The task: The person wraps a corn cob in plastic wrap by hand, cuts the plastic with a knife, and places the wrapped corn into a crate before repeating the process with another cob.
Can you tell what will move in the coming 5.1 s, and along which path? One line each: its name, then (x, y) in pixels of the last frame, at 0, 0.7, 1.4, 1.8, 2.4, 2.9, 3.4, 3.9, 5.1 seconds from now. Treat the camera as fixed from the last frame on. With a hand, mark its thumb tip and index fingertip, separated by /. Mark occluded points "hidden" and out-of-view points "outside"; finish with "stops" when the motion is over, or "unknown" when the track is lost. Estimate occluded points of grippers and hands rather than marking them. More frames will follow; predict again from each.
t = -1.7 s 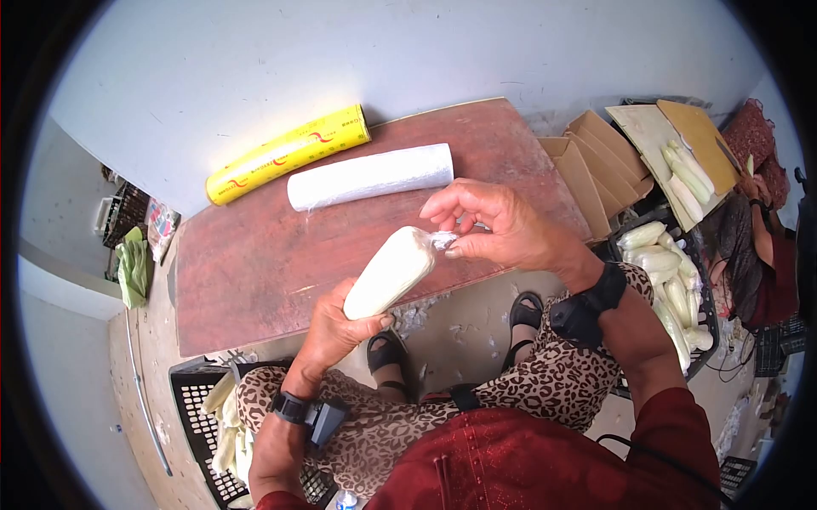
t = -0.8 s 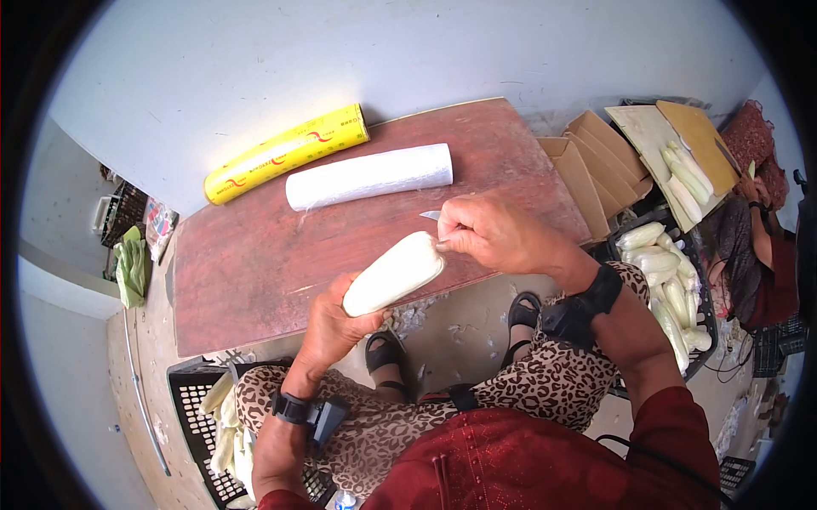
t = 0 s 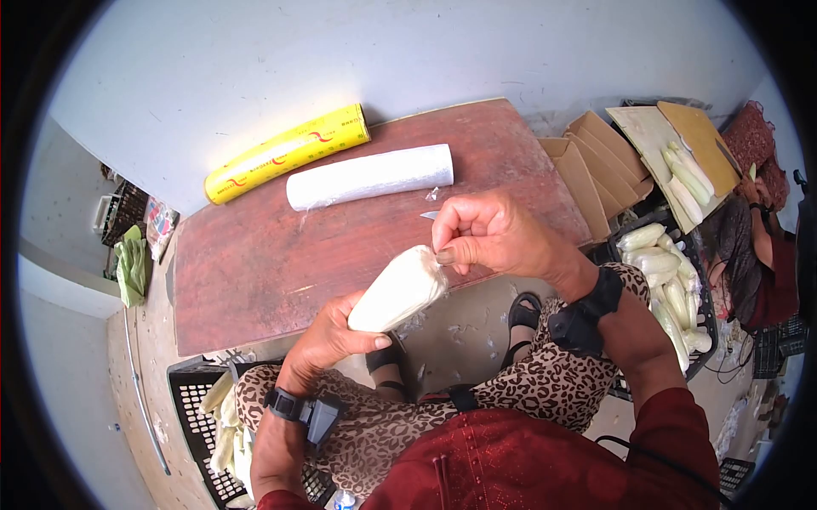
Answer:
pale corn cob wrapped in plastic: (398, 289) (400, 300) (399, 297) (393, 285) (387, 287) (385, 297) (385, 271) (381, 277) (182, 374)
left hand: (391, 342)/(394, 303) (386, 349)/(396, 315) (383, 344)/(394, 311) (377, 332)/(393, 302) (374, 322)/(393, 306) (376, 330)/(396, 312) (383, 316)/(382, 294) (379, 323)/(386, 301) (202, 398)/(198, 384)
right hand: (439, 258)/(439, 250) (445, 265)/(443, 261) (435, 264)/(438, 258) (431, 241)/(430, 237) (432, 234)/(432, 228) (432, 246)/(434, 243) (432, 227)/(434, 231) (414, 222)/(383, 228) (327, 261)/(324, 262)

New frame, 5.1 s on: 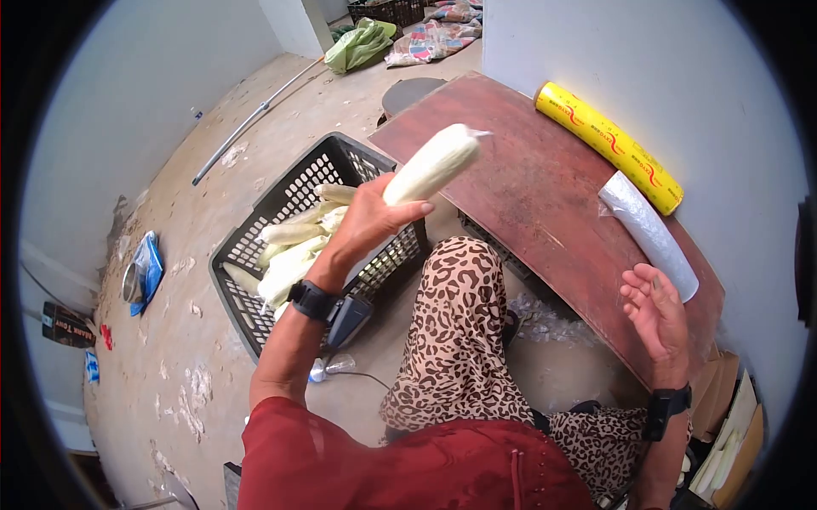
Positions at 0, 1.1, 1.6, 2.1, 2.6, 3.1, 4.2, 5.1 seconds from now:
pale corn cob wrapped in plastic: (430, 167) (233, 270) (249, 272) hidden hidden hidden hidden hidden
left hand: (432, 207)/(420, 188) (231, 289)/(216, 282) (237, 269)/(237, 269) (267, 248)/(266, 245) (269, 251)/(266, 247) (295, 201)/(274, 188) (606, 191)/(601, 192) (601, 196)/(597, 197)
right hand: (657, 278)/(639, 268) (640, 283)/(635, 276) (640, 288)/(635, 282) (628, 291)/(622, 287) (626, 295)/(620, 292) (646, 325)/(640, 322) (700, 381)/(697, 383) (714, 478)/(724, 472)

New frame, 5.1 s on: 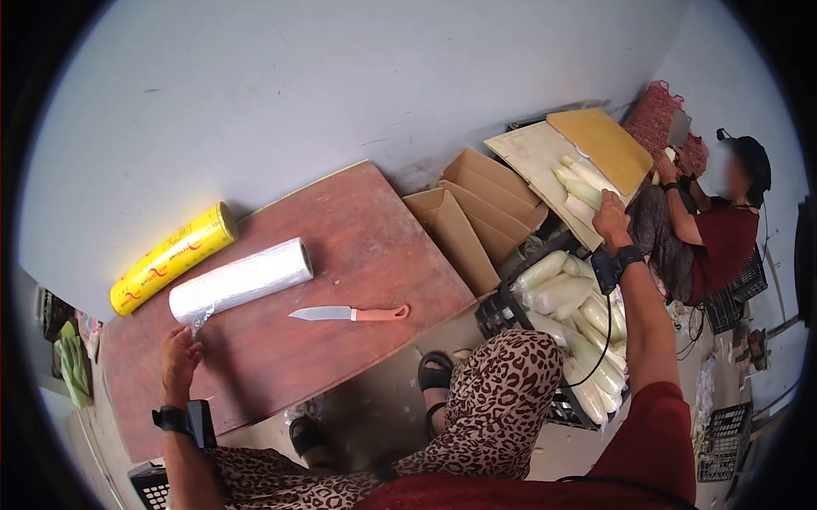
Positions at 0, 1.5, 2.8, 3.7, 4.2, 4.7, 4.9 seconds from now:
pale green corn cob: (582, 190) (348, 239) (291, 286) (284, 283) (285, 285) (279, 274) (285, 276)
left hand: (184, 328)/(188, 327) (204, 326)/(207, 331) (191, 329)/(200, 335) (201, 323)/(205, 328) (186, 320)/(209, 331) (204, 319)/(212, 325) (203, 324)/(208, 326)
right hand: (602, 213)/(602, 194) (373, 268)/(354, 242) (308, 293)/(301, 288) (298, 283)/(292, 278) (303, 287)/(293, 285) (294, 273)/(285, 271) (300, 275)/(293, 271)

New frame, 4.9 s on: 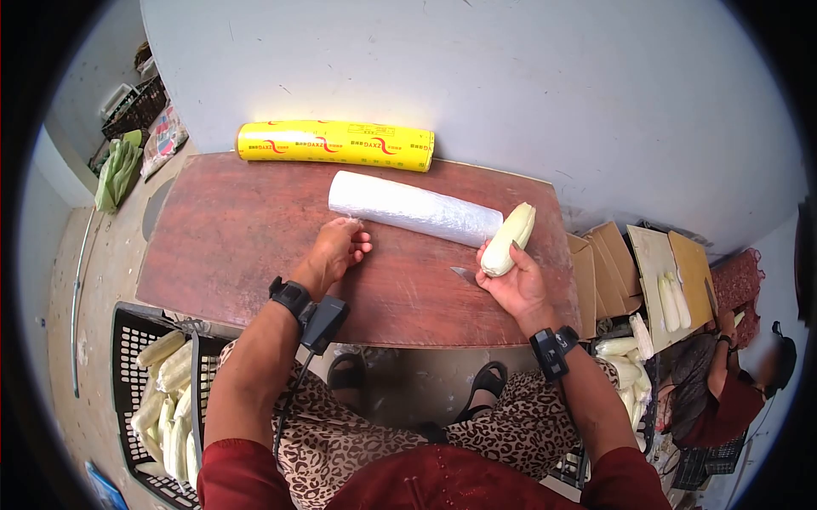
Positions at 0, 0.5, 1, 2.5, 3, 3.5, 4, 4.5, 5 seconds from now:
pale green corn cob: (508, 240) (516, 253) (520, 252) (505, 258) (450, 234) (412, 248) (416, 248) (417, 254) (419, 276)
left hand: (358, 222)/(361, 227) (339, 239)/(341, 242) (336, 235)/(336, 241) (334, 239)/(335, 245) (337, 245)/(338, 250) (337, 246)/(338, 251) (335, 251)/(334, 260) (330, 257)/(324, 262) (329, 260)/(324, 265)
right hand: (513, 245)/(495, 236) (521, 264)/(503, 255) (523, 264)/(502, 256) (503, 272)/(486, 262) (455, 262)/(466, 225) (423, 267)/(431, 232) (429, 268)/(434, 236) (433, 271)/(433, 243) (443, 292)/(433, 260)

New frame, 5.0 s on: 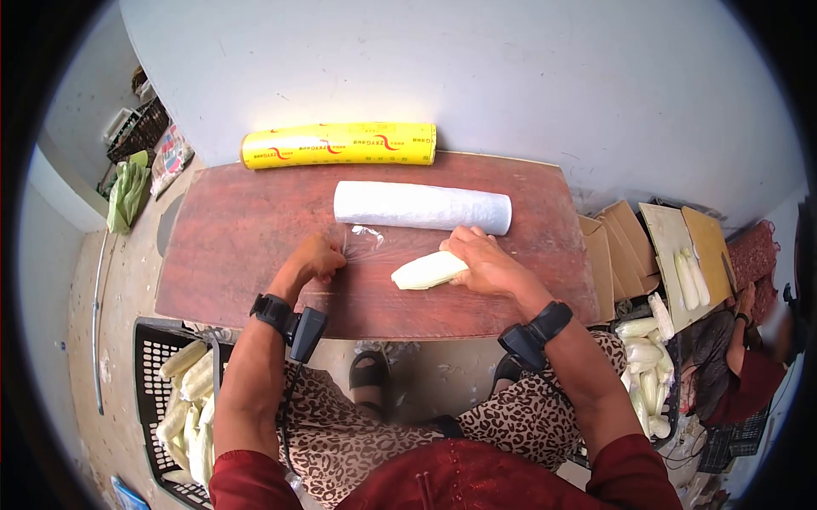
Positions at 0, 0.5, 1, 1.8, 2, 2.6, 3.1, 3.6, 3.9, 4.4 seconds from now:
pale green corn cob: (430, 269) (412, 246) (413, 247) (426, 243) stops
left hand: (341, 260)/(336, 266) (341, 263)/(336, 268) (369, 243)/(372, 224) (397, 259)/(414, 234) (397, 260)/(414, 234) (402, 259)/(415, 231) (405, 259)/(416, 230) (416, 269)/(416, 229) (417, 265)/(415, 227) (408, 250)/(416, 225)
right hand: (456, 284)/(444, 253) (433, 260)/(426, 231) (433, 267)/(427, 233) (488, 274)/(491, 256) (483, 272)/(486, 257) (488, 254)/(492, 249) (478, 272)/(478, 274) (481, 260)/(481, 259) (481, 255)/(480, 253) (482, 244)/(481, 240)

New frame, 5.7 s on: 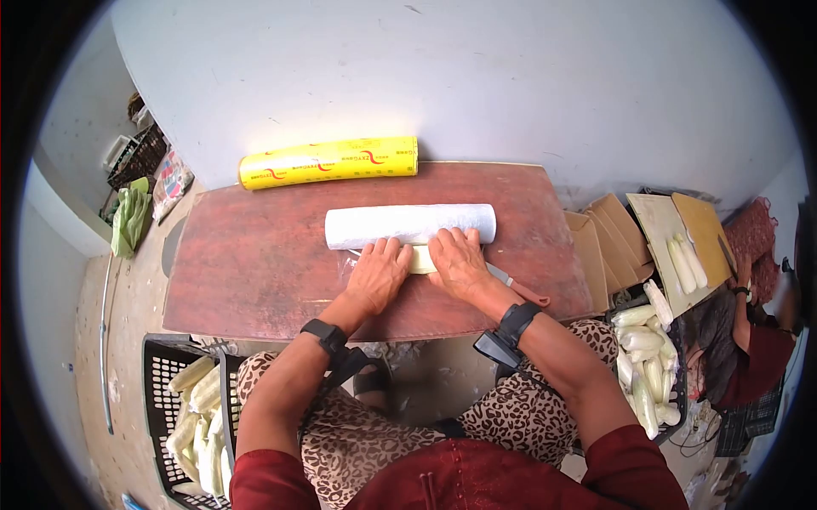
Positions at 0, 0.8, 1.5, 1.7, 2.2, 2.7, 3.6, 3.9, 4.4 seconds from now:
pale green corn cob: (419, 259) (410, 282) (425, 281) (425, 280) (420, 277) (421, 273) (414, 281) (412, 278) (416, 270)
white roll of plastic wrap: (410, 224) (411, 245) (411, 245) (411, 245) (409, 234) (408, 231) (407, 229) stops
left hand: (402, 270)/(403, 256) (365, 305)/(358, 288) (413, 295)/(416, 276) (413, 295)/(415, 277) (413, 293)/(414, 269) (414, 284)/(414, 262) (417, 262)/(401, 243) (402, 224)/(389, 208) (419, 299)/(420, 265)
right hand: (435, 273)/(435, 252) (440, 296)/(439, 275) (440, 292)/(438, 278) (439, 293)/(437, 275) (438, 248)/(435, 235) (431, 294)/(424, 261) (433, 291)/(427, 270) (435, 288)/(427, 267) (431, 277)/(424, 261)

